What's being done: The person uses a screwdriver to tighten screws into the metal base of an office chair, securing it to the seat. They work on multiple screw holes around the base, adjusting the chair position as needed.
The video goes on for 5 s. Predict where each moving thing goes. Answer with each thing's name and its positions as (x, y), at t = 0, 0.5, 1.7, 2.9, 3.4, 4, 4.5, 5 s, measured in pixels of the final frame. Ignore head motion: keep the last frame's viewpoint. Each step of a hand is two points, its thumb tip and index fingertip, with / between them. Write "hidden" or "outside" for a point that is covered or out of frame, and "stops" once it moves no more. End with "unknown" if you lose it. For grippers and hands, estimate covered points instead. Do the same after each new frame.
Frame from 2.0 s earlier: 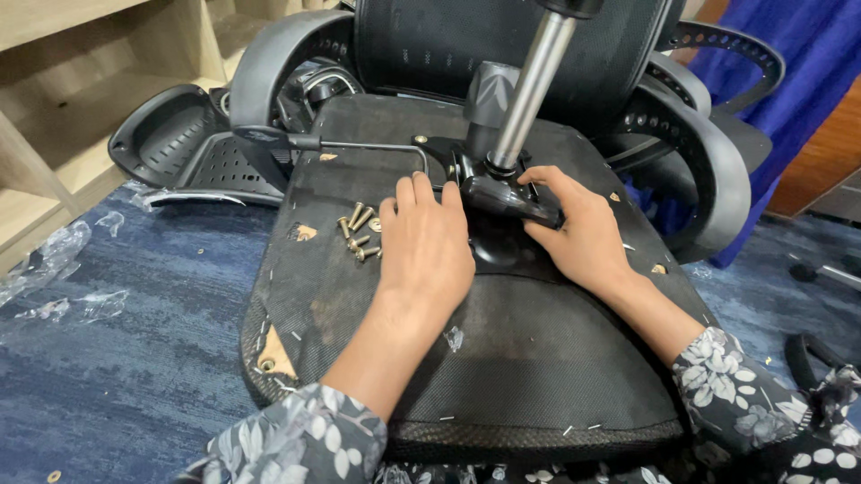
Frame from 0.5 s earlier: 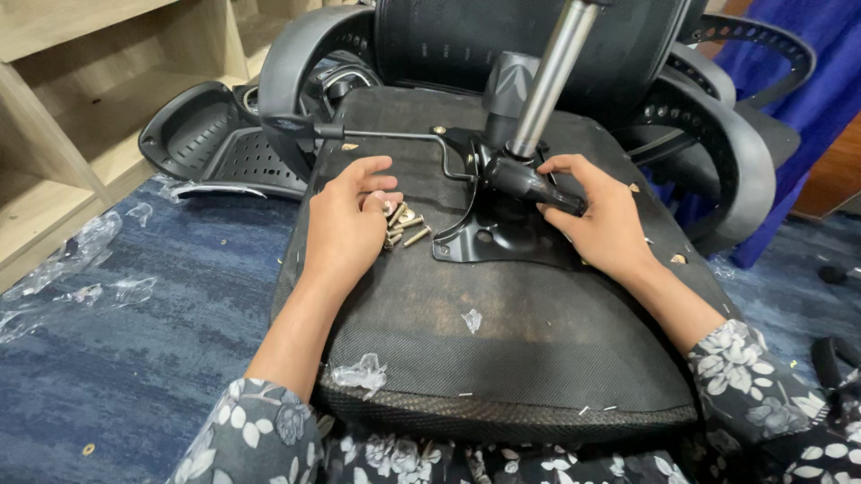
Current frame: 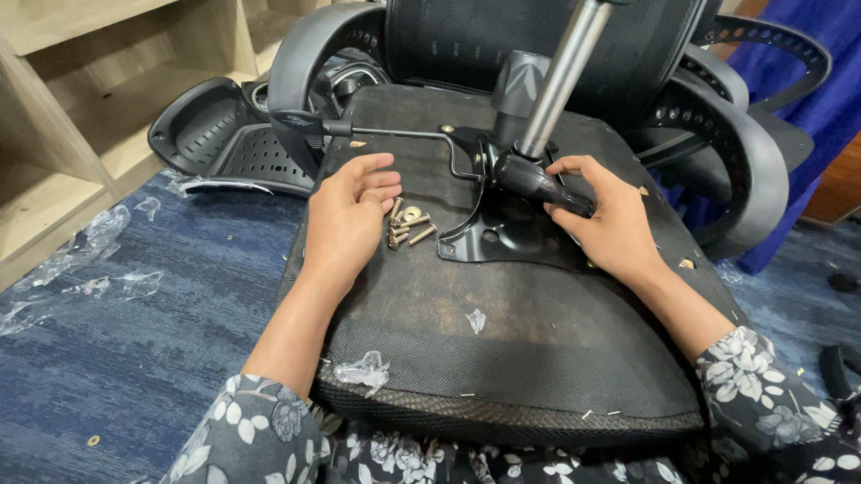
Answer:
black-handled screwdriver: (560, 195) (561, 196) (582, 175) (597, 126) (531, 74) (521, 62) (515, 62) (511, 69)
brass screw: hidden hidden (437, 212) (454, 235) stops
left hand: (370, 197)/(390, 157) (364, 191)/(375, 168) (430, 195)/(434, 165) (448, 237)/(470, 187) (452, 213)/(455, 173) (450, 206)/(463, 186) (458, 235)/(469, 197) (451, 234)/(470, 204)
right hand: (550, 207)/(555, 174) (552, 207)/(559, 174) (562, 186)/(578, 185) (574, 140)/(581, 125) (546, 72)/(512, 57) (529, 54)/(509, 36) (511, 68)/(503, 51) (494, 86)/(501, 52)

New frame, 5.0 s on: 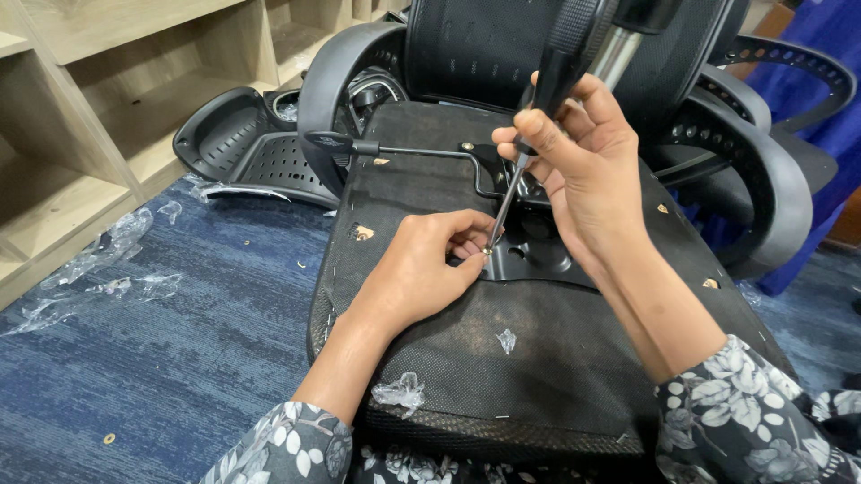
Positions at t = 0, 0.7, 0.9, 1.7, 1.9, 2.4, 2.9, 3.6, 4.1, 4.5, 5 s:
black-handled screwdriver: (545, 100) (535, 106) (536, 106) (535, 109) (536, 113) (543, 117) (577, 116) (544, 109) (540, 109) (551, 116) (554, 119)
left hand: (477, 255)/(497, 225) (489, 254)/(496, 231) (488, 254)/(496, 231) (490, 256)/(496, 234) (488, 257)/(495, 234) (483, 243)/(495, 227) (494, 235)/(493, 228) (491, 233)/(492, 223) (489, 232)/(490, 225) (497, 243)/(497, 232) (494, 244)/(495, 229)
right hand: (528, 116)/(535, 83) (535, 145)/(533, 82) (536, 143)/(535, 82) (535, 152)/(534, 87) (534, 160)/(522, 103) (513, 169)/(526, 112) (544, 133)/(521, 92) (547, 129)/(517, 105) (543, 132)/(515, 99) (520, 158)/(526, 120) (539, 156)/(516, 131)

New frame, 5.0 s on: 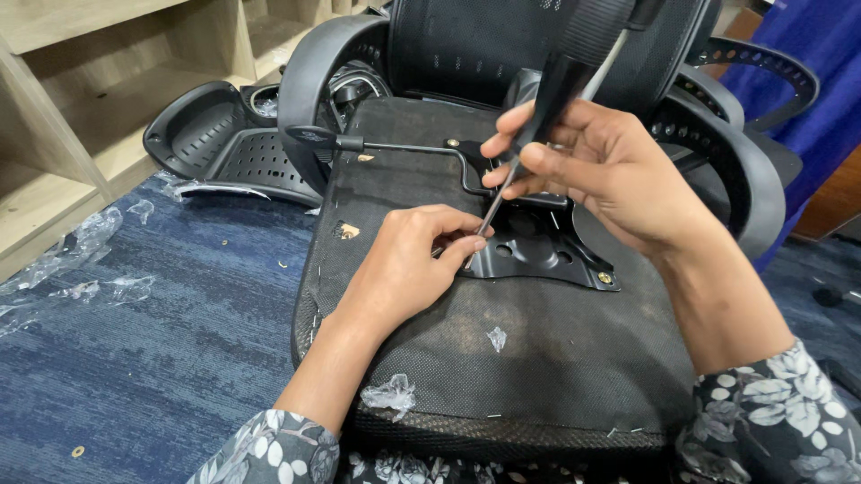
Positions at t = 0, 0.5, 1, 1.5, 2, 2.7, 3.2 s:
black-handled screwdriver: (543, 113) (515, 112) (519, 118) (523, 109) (539, 117) (540, 120) (521, 117)
right hand: (528, 150)/(505, 125) (516, 146)/(495, 112) (504, 163)/(500, 124) (536, 139)/(493, 114) (519, 145)/(514, 113) (508, 148)/(520, 110) (529, 152)/(490, 119)

